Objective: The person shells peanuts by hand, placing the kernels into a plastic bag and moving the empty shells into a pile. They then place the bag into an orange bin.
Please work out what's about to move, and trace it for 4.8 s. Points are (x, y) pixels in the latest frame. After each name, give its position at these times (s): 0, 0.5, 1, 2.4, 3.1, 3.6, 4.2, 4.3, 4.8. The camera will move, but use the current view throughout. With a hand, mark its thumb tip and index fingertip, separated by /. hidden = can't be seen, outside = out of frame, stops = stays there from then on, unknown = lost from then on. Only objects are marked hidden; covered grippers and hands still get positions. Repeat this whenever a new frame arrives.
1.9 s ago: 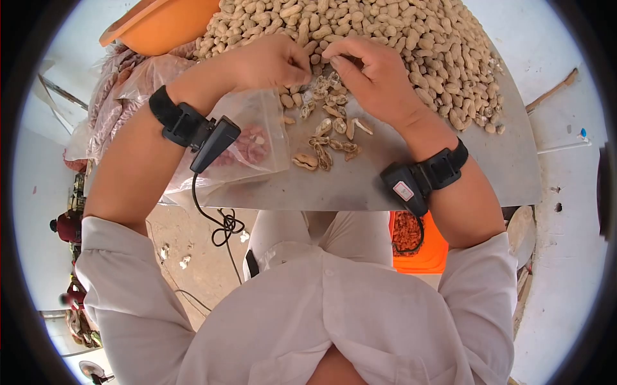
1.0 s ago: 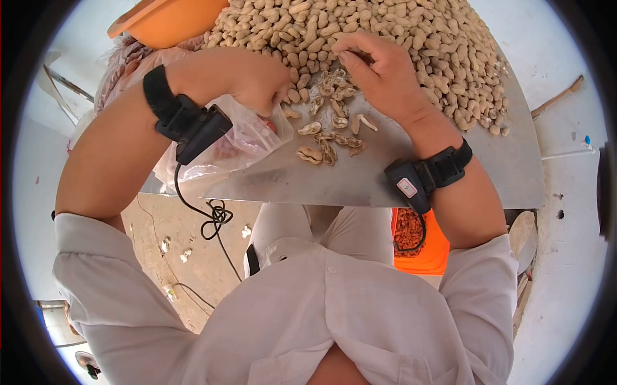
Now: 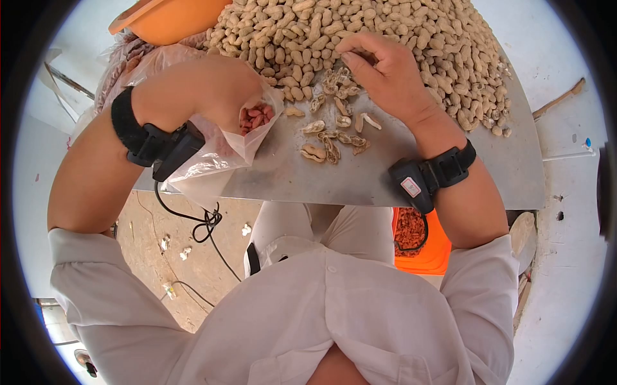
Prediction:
clear plastic bag of peanut kernels: (227, 142) (230, 139) (232, 118) (213, 116) stops
peanut in shell: hidden hidden hidden hidden (309, 92) (309, 79) (314, 52) (308, 52) (305, 54)
left hand: (226, 124)/(233, 104) (258, 124)/(244, 103) (233, 138)/(232, 136) (313, 56)/(326, 69) (272, 42)/(293, 48) (297, 60)/(308, 57) (308, 71)/(313, 61) (302, 65)/(308, 57) (298, 59)/(304, 54)
right hand: (350, 58)/(346, 51) (350, 58)/(344, 51) (350, 57)/(344, 51) (349, 67)/(342, 61) (311, 89)/(316, 91) (322, 91)/(318, 87) (320, 53)/(315, 46) (314, 54)/(308, 47) (310, 60)/(309, 50)

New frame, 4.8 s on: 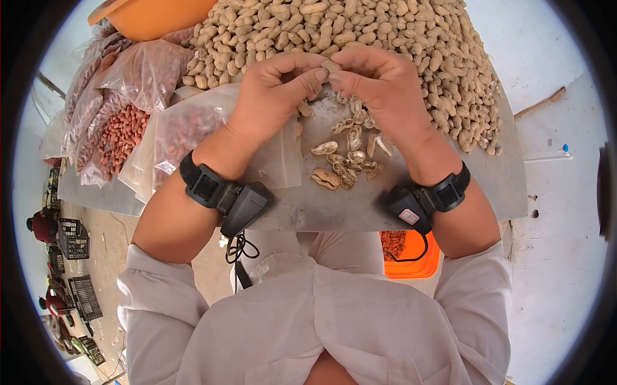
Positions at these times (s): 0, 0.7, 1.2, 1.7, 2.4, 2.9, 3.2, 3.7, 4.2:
peanut in shell: (330, 67) (323, 78) (323, 81) (323, 82) (321, 87) hidden hidden hidden hidden
peanut in shell: hidden hidden hidden hidden hidden (312, 90) (310, 93) (332, 81) (329, 68)
left hand: (323, 73)/(327, 67) (319, 79)/(324, 87) (317, 75)/(324, 79) (311, 71)/(319, 82) (313, 78)/(324, 89) (285, 53)/(305, 58) (272, 46)/(292, 49) (289, 50)/(305, 54) (323, 70)/(327, 65)
right hand: (337, 77)/(334, 64) (332, 88)/(323, 74) (335, 78)/(322, 73) (334, 85)/(315, 69) (331, 89)/(325, 82) (352, 87)/(349, 86) (333, 99)/(321, 91) (340, 89)/(332, 74) (339, 77)/(334, 66)

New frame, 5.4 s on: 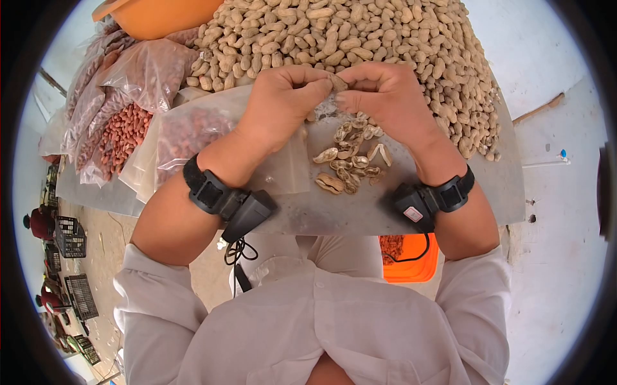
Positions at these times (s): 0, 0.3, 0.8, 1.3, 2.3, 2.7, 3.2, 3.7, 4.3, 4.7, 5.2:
peanut in shell: hidden hidden hidden hidden hidden (311, 113) (334, 81) (338, 72) (337, 86) (336, 86) (345, 81)
handful of red peanut kernels: hidden hidden hidden hidden (295, 93) (274, 73) hidden hidden hidden hidden hidden
left hand: (330, 83)/(333, 85) (331, 83)/(334, 86) (327, 80)/(330, 84) (320, 73)/(327, 75) (304, 69)/(324, 73) (277, 49)/(297, 48) (307, 64)/(317, 59) (330, 76)/(335, 65) (334, 90)/(342, 87) (332, 92)/(341, 89) (327, 81)/(340, 77)
right hand: (342, 94)/(342, 87) (345, 95)/(343, 87) (344, 87)/(339, 84) (351, 74)/(343, 72) (355, 88)/(352, 76) (324, 118)/(312, 110) (340, 82)/(337, 77) (347, 78)/(347, 70) (326, 99)/(328, 88) (331, 99)/(328, 87) (338, 92)/(341, 78)

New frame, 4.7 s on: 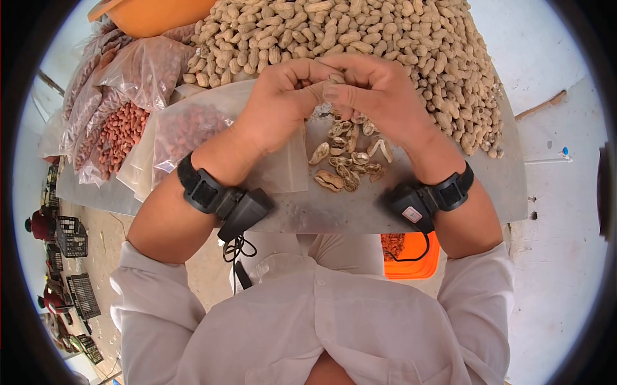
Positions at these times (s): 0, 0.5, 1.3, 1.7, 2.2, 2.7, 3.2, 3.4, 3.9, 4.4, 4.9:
peanut in shell: (335, 80) (343, 75) (339, 89) (351, 87) hidden hidden hidden hidden hidden hidden hidden
handful of red peanut kernels: hidden hidden hidden hidden (269, 67) (263, 61) (233, 52) (228, 50) (239, 54) stops
left hand: (330, 86)/(339, 83) (325, 75)/(338, 71) (317, 85)/(331, 87) (316, 73)/(330, 75) (276, 43)/(294, 42) (270, 37)/(289, 35) (235, 28)/(256, 21) (230, 26)/(248, 18) (243, 29)/(261, 24) (248, 28)/(267, 23) (249, 28)/(266, 24)
right hand: (329, 93)/(325, 81) (336, 86)/(339, 71) (339, 97)/(340, 87) (352, 99)/(352, 85) (314, 135)/(307, 108) (301, 134)/(298, 109) (282, 126)/(279, 106) (277, 132)/(278, 114) (293, 101)/(285, 99) (303, 117)/(292, 112) (298, 125)/(294, 124)

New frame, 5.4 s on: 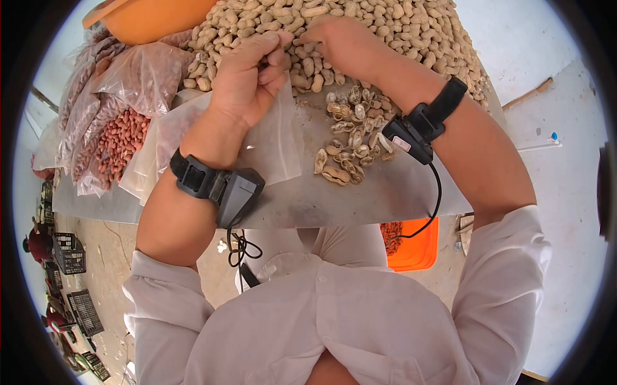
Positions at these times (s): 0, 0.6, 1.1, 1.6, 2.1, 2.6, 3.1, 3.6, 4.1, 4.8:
peanut in shell: (306, 46) (321, 57) (333, 68) (333, 78) (334, 69) (323, 74) (325, 74) (338, 82) hidden hidden
handful of red peanut kernels: (263, 64) (285, 68) (304, 72) (310, 82) (303, 78) (309, 91) (310, 88) (296, 81) (289, 75) (291, 76)
left hand: (273, 37)/(288, 38) (307, 57)/(313, 51) (327, 74)/(330, 67) (332, 86)/(333, 82) (327, 74)/(328, 71) (316, 74)/(320, 79) (313, 72)/(322, 79) (300, 60)/(316, 63) (284, 51)/(305, 51) (280, 47)/(308, 49)
right hand: (320, 47)/(306, 40) (330, 66)/(327, 55) (344, 77)/(342, 70) (343, 81)/(344, 80) (349, 64)/(337, 73) (340, 81)/(336, 70) (342, 83)/(338, 72) (347, 81)/(348, 82) (324, 106)/(319, 91) (333, 94)/(330, 87)

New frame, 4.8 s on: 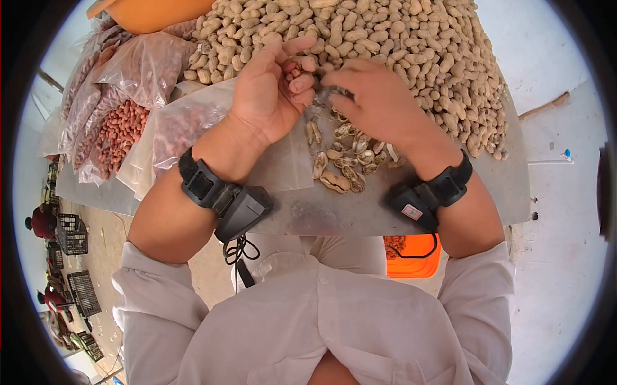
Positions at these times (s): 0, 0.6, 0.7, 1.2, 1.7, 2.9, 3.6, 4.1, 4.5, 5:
peanut in shell: hidden (340, 64) (340, 64) (339, 67) (342, 77) (338, 73) (346, 63) (331, 80) hidden hidden
handful of red peanut kernels: (292, 71) (297, 73) (298, 73) (303, 74) (310, 84) (304, 76) (307, 89) (315, 95) stops
left hand: (281, 39)/(313, 42) (334, 66)/(339, 59) (334, 69)/(338, 61) (335, 71)/(341, 67) (339, 85)/(338, 83) (335, 73)/(341, 75) (317, 62)/(338, 66) (314, 66)/(328, 80) (317, 69)/(330, 81) (320, 62)/(328, 77)
right hand: (338, 93)/(335, 85) (346, 78)/(351, 67) (346, 77)/(350, 67) (353, 76)/(347, 71) (348, 91)/(353, 84) (346, 77)/(340, 66) (353, 71)/(359, 53) (344, 92)/(334, 73) (344, 95)/(334, 84) (343, 98)/(333, 87)

